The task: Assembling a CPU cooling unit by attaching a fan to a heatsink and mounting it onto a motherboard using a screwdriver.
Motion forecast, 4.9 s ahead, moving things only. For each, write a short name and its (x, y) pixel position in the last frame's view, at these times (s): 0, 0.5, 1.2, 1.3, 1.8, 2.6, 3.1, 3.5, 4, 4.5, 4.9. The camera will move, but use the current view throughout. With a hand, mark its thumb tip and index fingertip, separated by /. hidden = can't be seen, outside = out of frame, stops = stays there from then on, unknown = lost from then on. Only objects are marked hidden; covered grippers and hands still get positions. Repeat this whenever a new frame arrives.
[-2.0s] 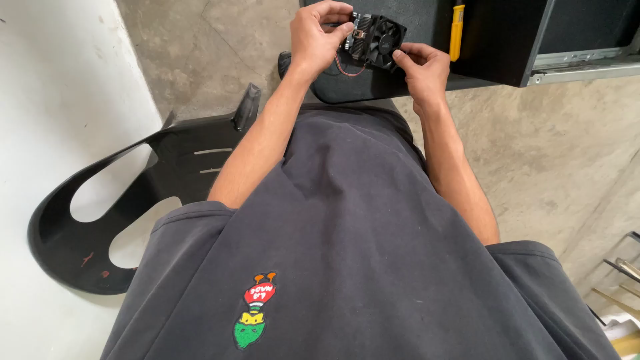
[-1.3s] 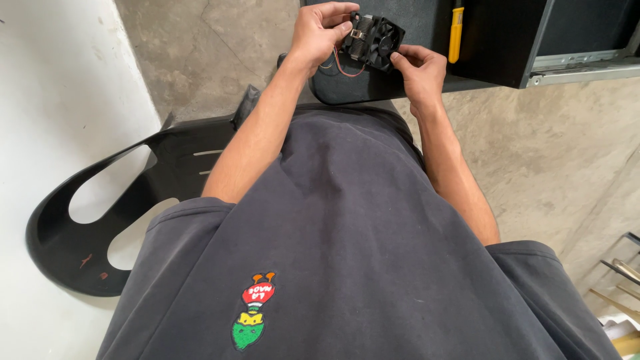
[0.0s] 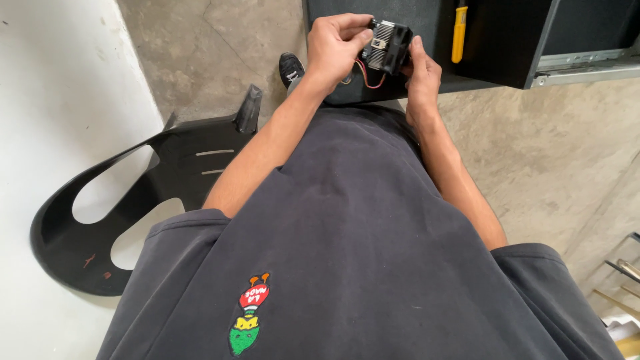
CPU cooler with black fan and aluminium heatsink: (390, 47) (393, 47) (387, 52) (385, 52) (402, 45) (417, 37) (404, 45) (405, 40) (401, 39) (392, 44) (381, 39)
black plastic mounting bracket: (370, 36) (375, 38) (363, 41) (360, 43) (362, 48) (377, 37) (375, 44) (377, 37) (377, 33) (367, 40) (349, 28)
left hand: (372, 33)/(373, 18) (381, 38)/(379, 19) (365, 44)/(367, 26) (360, 47)/(365, 31) (360, 47)/(367, 35) (379, 41)/(381, 24) (378, 43)/(384, 31) (379, 37)/(391, 22) (378, 34)/(391, 19) (368, 38)/(369, 51) (364, 43)/(360, 17)
right hand: (417, 39)/(395, 51) (392, 50)/(393, 42) (379, 57)/(394, 41) (373, 62)/(397, 41) (378, 59)/(440, 25) (395, 54)/(445, 14) (394, 54)/(421, 25) (394, 49)/(419, 23) (393, 48)/(414, 23) (379, 59)/(401, 28) (383, 54)/(414, 30)

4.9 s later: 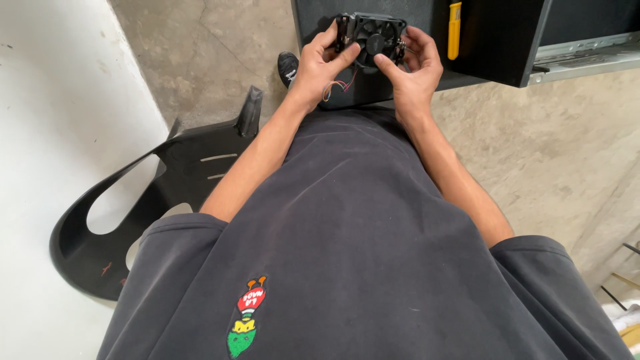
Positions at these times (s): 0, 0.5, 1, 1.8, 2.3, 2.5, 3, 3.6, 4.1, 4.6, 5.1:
CPU cooler with black fan and aluminium heatsink: (374, 41) (369, 42) (388, 26) (520, 30) (438, 21) (389, 34) (376, 51) (376, 42) (397, 44) (409, 44) (411, 31)
black plastic mounting bracket: (341, 32) (337, 34) hidden hidden (396, 12) (357, 31) (350, 40) (348, 39) (365, 46) (386, 49) (365, 24)
black plastic mounting bracket: (403, 48) (400, 45) (434, 31) (612, 42) (490, 3) (421, 23) (401, 47) (400, 48) hidden hidden hidden
left hand: (357, 47)/(352, 20) (347, 51)/(343, 19) (371, 43)/(377, 5) (470, 48)/(481, 13) (431, 42)/outside (383, 53)/(364, 12) (373, 61)/(357, 25) (374, 46)/(363, 21) (366, 53)/(357, 34) (389, 56)/(388, 47) (369, 35)/(363, 29)
right hand: (377, 56)/(407, 31) (382, 51)/(399, 34) (408, 43)/(454, 23) (550, 78)/outside (473, 25)/outside (420, 30)/(422, 18) (397, 42)/(400, 35) (397, 40)/(398, 28) (415, 40)/(408, 38) (424, 37)/(410, 33) (436, 26)/outside

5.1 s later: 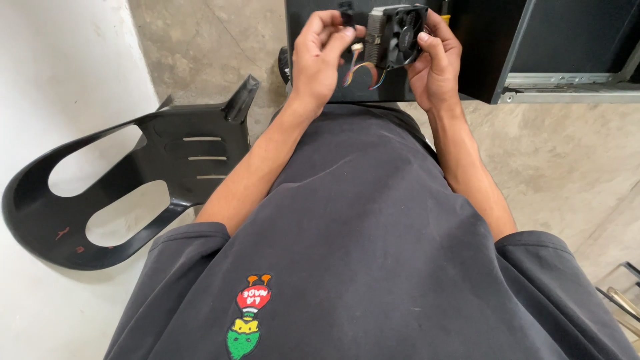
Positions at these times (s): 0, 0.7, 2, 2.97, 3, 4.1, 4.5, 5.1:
CPU cooler with black fan and aluminium heatsink: (396, 36) (378, 41) (368, 42) (366, 33) (367, 34) (416, 39) (434, 52) (449, 67)
black plastic mounting bracket: (347, 20) (327, 36) (333, 40) (326, 34) (326, 34) (348, 54) (380, 65) (400, 82)
black plastic mounting bracket: hidden (404, 38) hidden (393, 30) (392, 30) (458, 26) (485, 30) (503, 47)
left hand: (350, 31)/(345, 25) (348, 45)/(326, 47) (344, 36)/(338, 61) (341, 28)/(357, 22) (340, 28)/(355, 23) (345, 57)/(355, 71) (390, 75)/(396, 66) (405, 98)/(392, 72)
right hand: (419, 34)/(416, 7) (408, 31)/(408, 26) (394, 53)/(395, 43) (394, 46)/(400, 33) (395, 44)/(399, 34) (444, 31)/(445, 21) (474, 31)/(467, 32) (498, 46)/(473, 35)

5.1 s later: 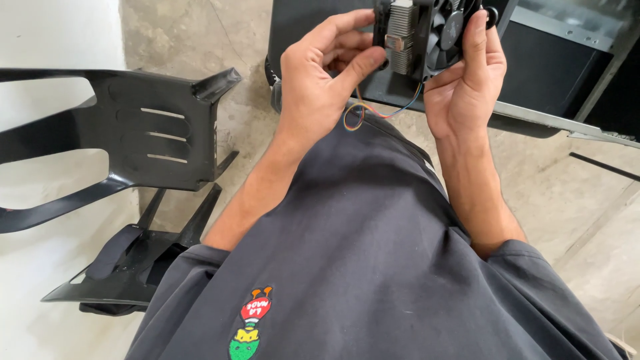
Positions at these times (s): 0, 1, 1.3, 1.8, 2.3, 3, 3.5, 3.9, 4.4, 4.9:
CPU cooler with black fan and aluminium heatsink: (432, 36) (435, 44) (437, 47) (419, 41) (351, 31) (345, 37) (340, 20) (385, 16) (408, 27) (411, 33)
black plastic mounting bracket: (381, 32) (380, 44) (386, 47) (372, 44) (307, 37) (310, 34) (298, 13) (325, 14) (351, 29) (351, 34)
black plastic mounting bracket: (489, 16) (491, 27) (489, 29) (470, 29) (396, 30) (385, 41) (381, 31) stops
left hand: (384, 51)/(374, 19) (383, 59)/(381, 17) (385, 58)/(387, 25) (374, 52)/(377, 24) (359, 37)/(326, 37) (345, 39)/(337, 33) (352, 32)/(307, 18) (394, 39)/(339, 4) (347, 14)/(358, 4) (352, 17)/(362, 5)
right hand: (484, 15)/(460, 6) (480, 29)/(467, 10) (482, 29)/(464, 13) (460, 28)/(451, 19) (407, 28)/(395, 10) (375, 66)/(387, 30) (392, 21)/(389, 11) (404, 17)/(403, 1) (435, 21)/(425, 1) (439, 26)/outside

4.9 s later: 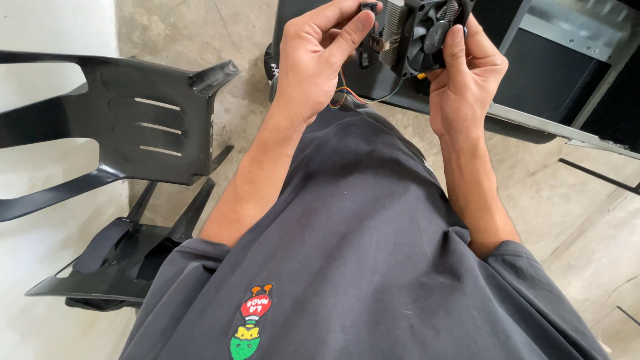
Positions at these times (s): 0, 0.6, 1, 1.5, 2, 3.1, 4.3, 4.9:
CPU cooler with black fan and aluminium heatsink: (424, 35) (411, 36) (403, 34) (340, 25) (300, 3) (302, 2) (311, 5) (332, 12)
black plastic mounting bracket: (367, 34) (362, 36) (355, 35) (300, 18) outside outside outside outside
left hand: (370, 16)/(379, 4) (355, 12)/(373, 1) (354, 12)/(365, 2) outside outside outside outside outside
right hand: (453, 29)/(451, 2) (437, 30)/(433, 6) (426, 31)/(422, 7) (357, 25)/(364, 21) (313, 0)/outside (322, 8)/outside (342, 8)/(339, 14) (361, 11)/(357, 14)

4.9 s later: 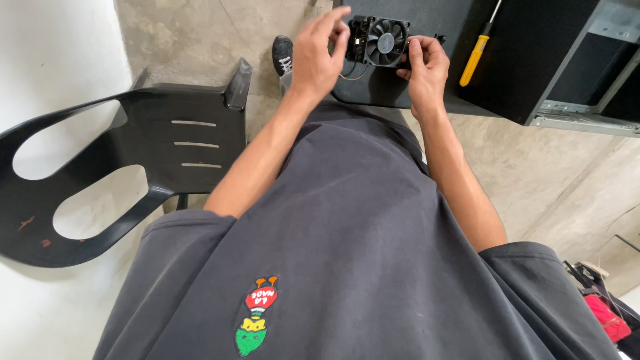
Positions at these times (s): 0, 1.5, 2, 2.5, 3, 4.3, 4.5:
CPU cooler with black fan and aluminium heatsink: (384, 42) (407, 45) (463, 49) (513, 54) (538, 67) (516, 33) (523, 27)
black plastic mounting bracket: (355, 38) (378, 35) (432, 42) (470, 48) (483, 51) (481, 25) (486, 20)
black plastic mounting bracket: (440, 41) (440, 41) hidden hidden hidden (521, 41) (530, 35)
left hand: (344, 32)/(350, 11) (395, 52)/(381, 25) (437, 82)/(424, 45) (451, 56)/(459, 42) (479, 54)/(487, 40) (478, 31)/(478, 11) (480, 22)/(482, 0)
right hand: (413, 41)/(408, 42) (414, 55)/(425, 46) (463, 65)/(484, 45) (512, 70)/(540, 56) (533, 82)/(570, 69) (521, 47)/(520, 19) (529, 41)/(533, 10)

